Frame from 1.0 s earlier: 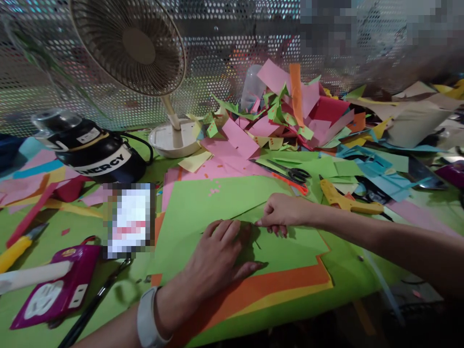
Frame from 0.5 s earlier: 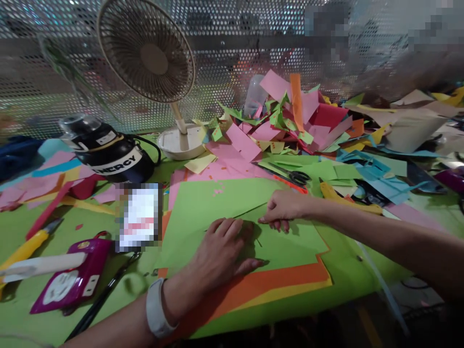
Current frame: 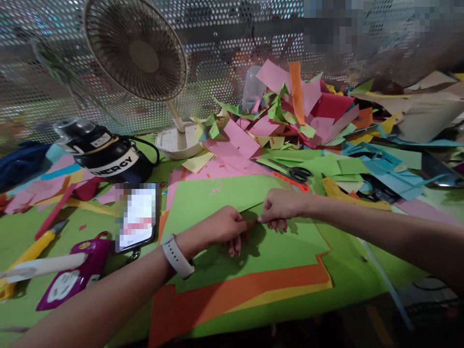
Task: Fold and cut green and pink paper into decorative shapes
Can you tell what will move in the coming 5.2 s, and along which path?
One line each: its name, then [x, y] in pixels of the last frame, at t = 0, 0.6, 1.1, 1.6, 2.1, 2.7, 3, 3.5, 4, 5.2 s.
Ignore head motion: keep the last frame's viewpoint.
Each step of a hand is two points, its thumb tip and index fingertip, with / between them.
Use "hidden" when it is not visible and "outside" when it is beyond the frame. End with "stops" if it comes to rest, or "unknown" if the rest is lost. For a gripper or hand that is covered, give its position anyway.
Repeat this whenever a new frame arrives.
small folded green paper: [250, 218] [249, 220] [247, 222] [240, 221] [240, 218] [239, 222] stops
left hand: [261, 225]/[244, 245] [249, 231]/[240, 252] [240, 259]/[238, 218] [243, 262]/[239, 216] [239, 260]/[241, 223] [244, 270]/[241, 229] [245, 267]/[239, 229] [247, 269]/[240, 229] [247, 269]/[240, 230] [234, 233]/[224, 243]
right hand: [257, 223]/[270, 228] [255, 225]/[270, 228] [256, 240]/[273, 241] [245, 230]/[248, 230] [245, 225]/[248, 225] [245, 219]/[249, 218] [246, 217]/[249, 217] [245, 223]/[249, 219] [246, 227]/[249, 220] [245, 230]/[259, 233]

